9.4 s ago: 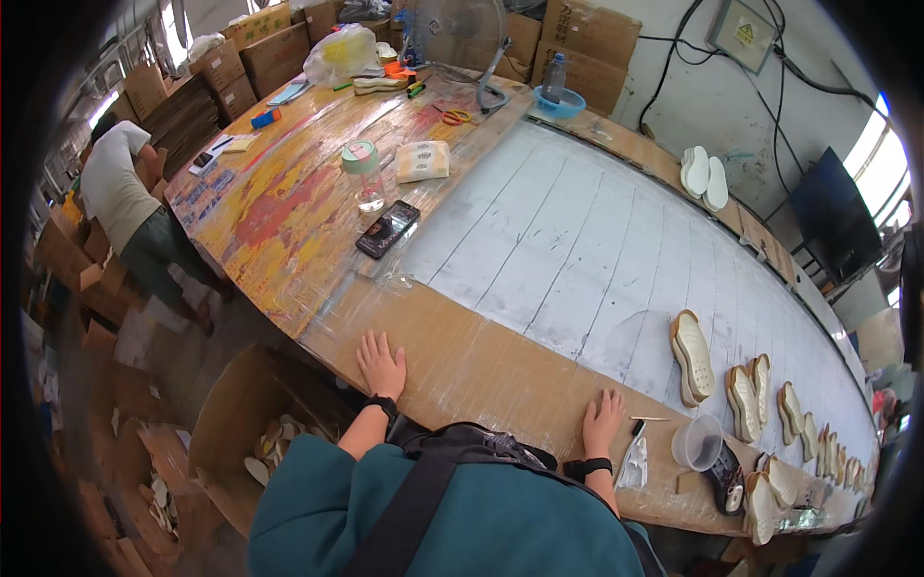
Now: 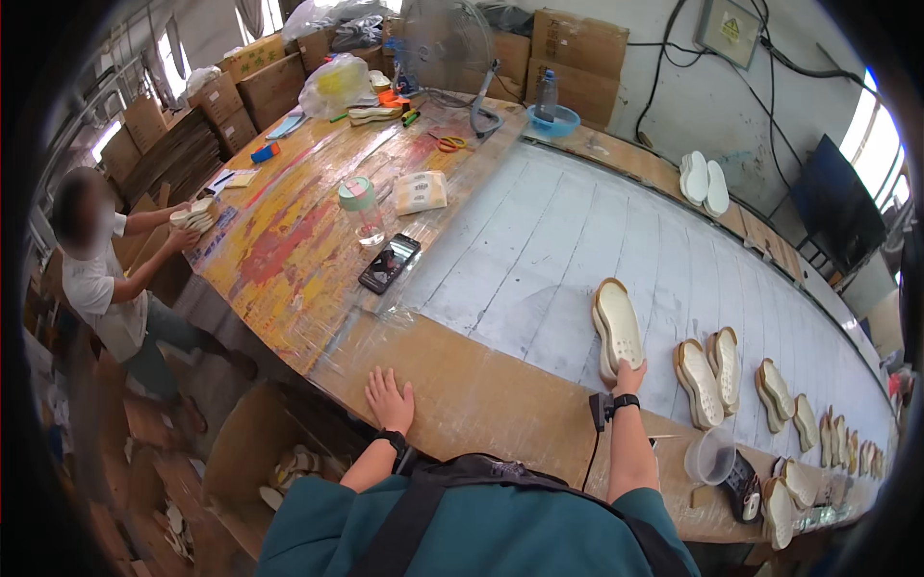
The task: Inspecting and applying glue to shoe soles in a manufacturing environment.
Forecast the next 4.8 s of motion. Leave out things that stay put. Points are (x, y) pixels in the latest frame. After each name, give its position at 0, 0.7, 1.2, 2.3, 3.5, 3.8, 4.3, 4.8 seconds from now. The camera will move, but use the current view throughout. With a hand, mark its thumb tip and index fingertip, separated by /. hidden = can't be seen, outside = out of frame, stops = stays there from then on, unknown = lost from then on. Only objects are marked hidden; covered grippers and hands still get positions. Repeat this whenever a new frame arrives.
pair of white and tan shoe soles: (618, 332) (535, 322) (538, 316) (526, 343) (491, 330) (523, 371) (573, 406) (548, 373)
left hand: (407, 388)/(388, 372) (534, 388)/(509, 314) (540, 389)/(523, 313) (484, 321)/(528, 308) (464, 316)/(500, 298) (510, 355)/(528, 353) (548, 394)/(557, 389) (502, 339)/(544, 341)
right hand: (621, 359)/(638, 355) (573, 387)/(550, 370) (585, 387)/(566, 364) (570, 406)/(592, 356) (632, 419)/(642, 416) (621, 403)/(644, 347) (643, 375)/(641, 331) (613, 414)/(611, 362)

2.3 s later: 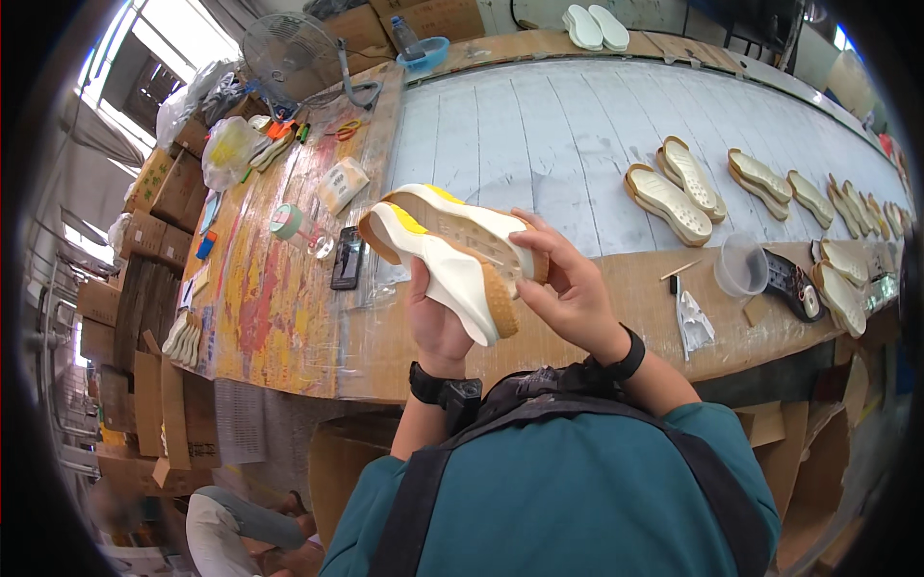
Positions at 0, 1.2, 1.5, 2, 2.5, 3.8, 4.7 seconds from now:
pair of white and tan shoe soles: (453, 257) (426, 263) (479, 282) (533, 290) (496, 272) (488, 327) (488, 327)
pair of white and tan shoe soles: (667, 205) (667, 205) (667, 205) (667, 205) (667, 205) (636, 209) (542, 247)
left hand: (411, 259)/(446, 225) (392, 265)/(418, 231) (451, 275)/(476, 263) (505, 290)/(523, 281) (436, 265)/(483, 245) (448, 335)/(420, 330) (482, 246)/(504, 226)
right hand: (522, 292)/(511, 235) (596, 274)/(606, 266) (580, 263)/(573, 199) (577, 226)/(551, 185) (574, 279)/(550, 229) (657, 227)/(668, 224) (581, 315)/(584, 216)

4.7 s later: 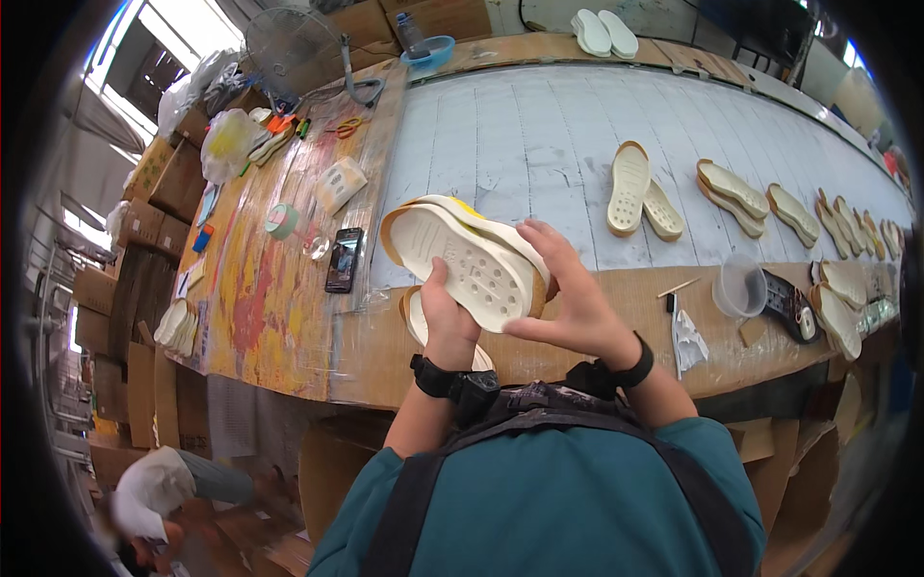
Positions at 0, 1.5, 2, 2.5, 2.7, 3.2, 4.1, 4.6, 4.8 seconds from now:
pair of white and tan shoe soles: (469, 263) (452, 285) (475, 300) (474, 305) (481, 308) (486, 314) (504, 319) (520, 324) (511, 323)
left hand: (437, 255)/(462, 236) (426, 288)/(459, 264) (432, 298)/(471, 276) (442, 295)/(478, 273) (439, 291)/(476, 269) (446, 309)/(481, 286) (465, 319)/(498, 297) (488, 309)/(518, 297) unknown
right hand: (513, 327)/(521, 233) (534, 356)/(521, 294) (516, 308)/(512, 266) (500, 352)/(515, 263) (508, 347)/(512, 263) (531, 289)/(522, 265) (532, 285)/(536, 249) (549, 273)/(562, 272) (546, 294)/(537, 256)

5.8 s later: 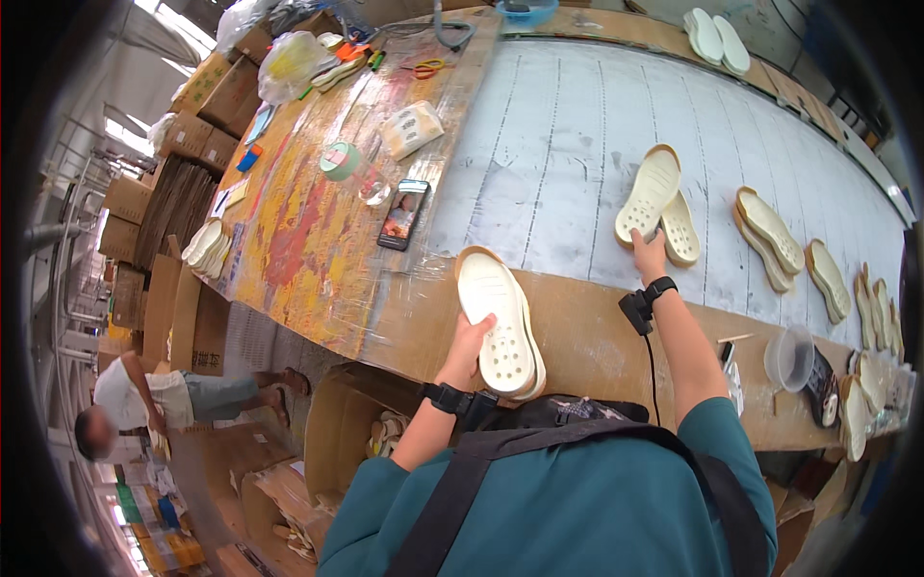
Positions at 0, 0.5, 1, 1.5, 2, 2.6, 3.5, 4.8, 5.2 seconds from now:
pair of white and tan shoe soles: (657, 202) (667, 204) (642, 198) (570, 264) (569, 335) (614, 356) (611, 352) (622, 360) (620, 369)
thin wooden glue brush: (736, 338) (736, 338) (736, 338) (736, 338) (736, 338) (736, 338) (736, 338) (819, 348) (814, 352)
left hand: (494, 315)/(489, 303) (491, 332)/(469, 310) (463, 316)/(437, 295) (569, 317)/(547, 257) (505, 263)/(541, 240) (511, 265)/(549, 242) (528, 295)/(557, 289) (581, 365)/(580, 322) (579, 369)/(578, 331)
right hand: (635, 231)/(656, 227) (692, 239)/(697, 233) (653, 227)/(644, 226) (631, 295)/(605, 274) (556, 370)/(624, 267) (616, 350)/(647, 280) (717, 333)/(717, 327) (813, 342)/(812, 346) (809, 350)/(810, 353)

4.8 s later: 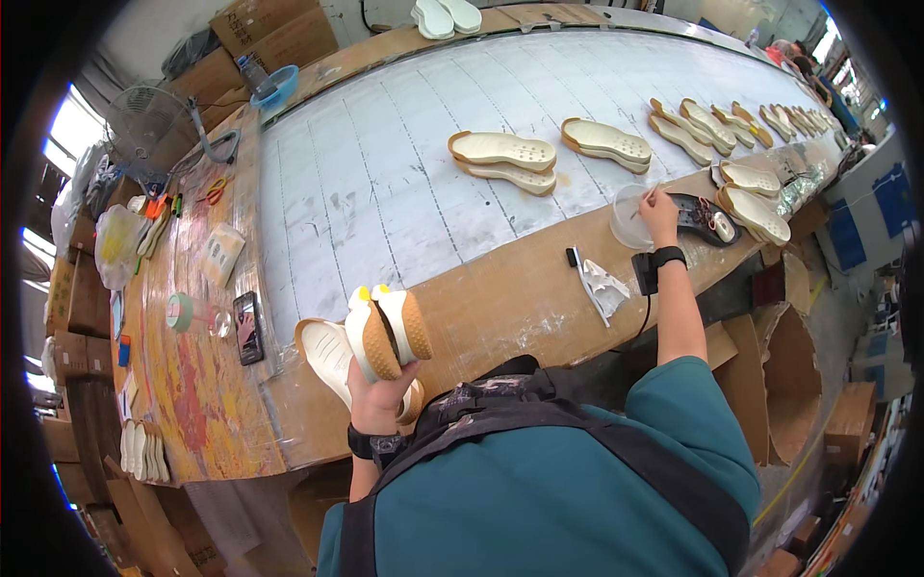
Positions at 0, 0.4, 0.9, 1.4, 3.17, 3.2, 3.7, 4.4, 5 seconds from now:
pair of white and tan shoe soles: (385, 330) (380, 336) (404, 327) (403, 328) (369, 345) (366, 348) (344, 361) (346, 385) (360, 379)
thin wooden glue brush: (651, 195) (647, 202) (482, 356) (433, 361) (602, 256) (603, 258) (607, 260) (627, 268) (627, 268)
left hand: (419, 358)/(394, 326) (415, 362)/(393, 334) (398, 343)/(414, 324) (390, 339)/(408, 318) (338, 349)/(363, 319) (337, 353)/(364, 325) (317, 389)/(354, 358) (317, 408)/(351, 364) (340, 396)/(377, 360)
right hand: (641, 195)/(644, 198) (641, 203)/(645, 205) (478, 354)/(477, 336) (429, 364)/(427, 348) (607, 259)/(603, 256) (610, 259)/(607, 256) (502, 249)/(482, 231) (356, 340)/(348, 307) (385, 332)/(356, 312)

